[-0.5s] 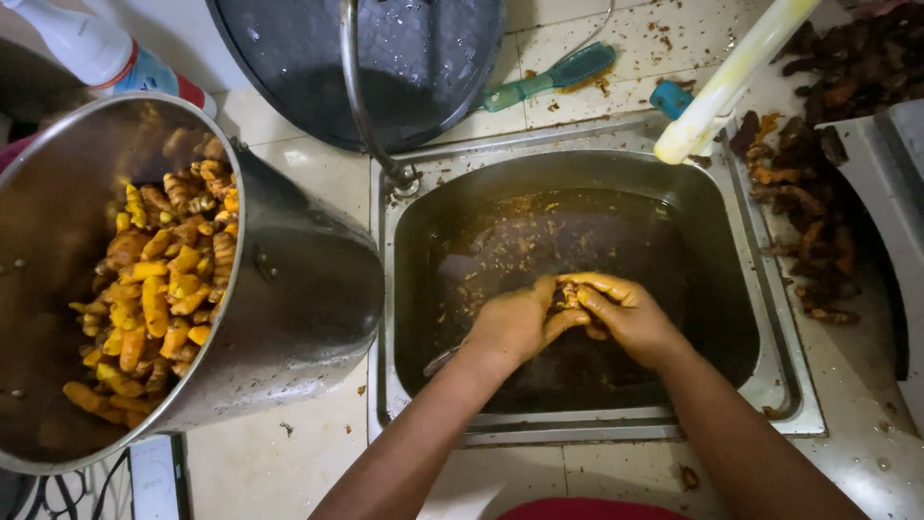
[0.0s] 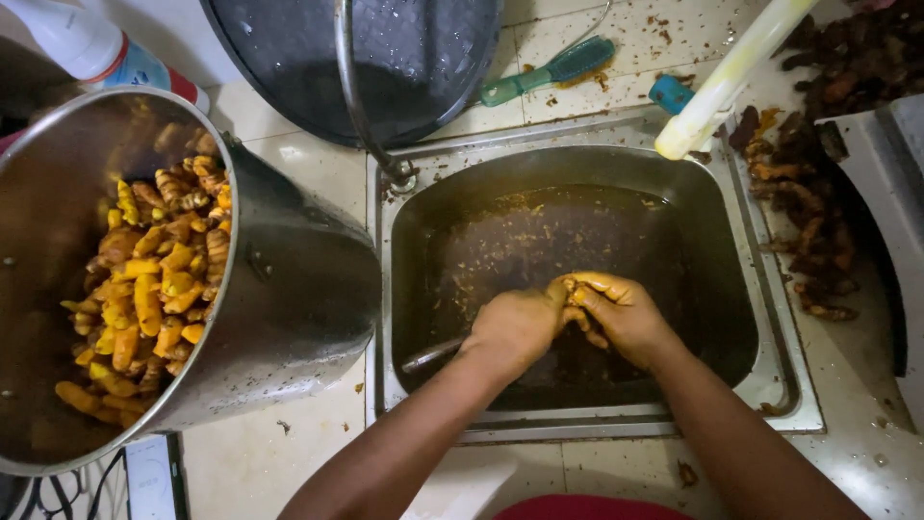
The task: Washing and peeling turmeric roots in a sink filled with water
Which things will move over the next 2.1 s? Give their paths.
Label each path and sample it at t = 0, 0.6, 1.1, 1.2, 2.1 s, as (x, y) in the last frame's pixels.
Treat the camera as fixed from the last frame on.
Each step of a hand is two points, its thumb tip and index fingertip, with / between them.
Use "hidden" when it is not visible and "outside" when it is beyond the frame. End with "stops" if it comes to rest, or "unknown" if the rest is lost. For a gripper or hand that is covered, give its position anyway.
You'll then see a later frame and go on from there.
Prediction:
metal-handled knife: (439, 351) (440, 359) (432, 337) (435, 337) (439, 328)
left hand: (568, 313)/(552, 293) (574, 314)/(544, 292) (575, 319)/(542, 310) (579, 317)/(547, 312) (567, 313)/(549, 303)

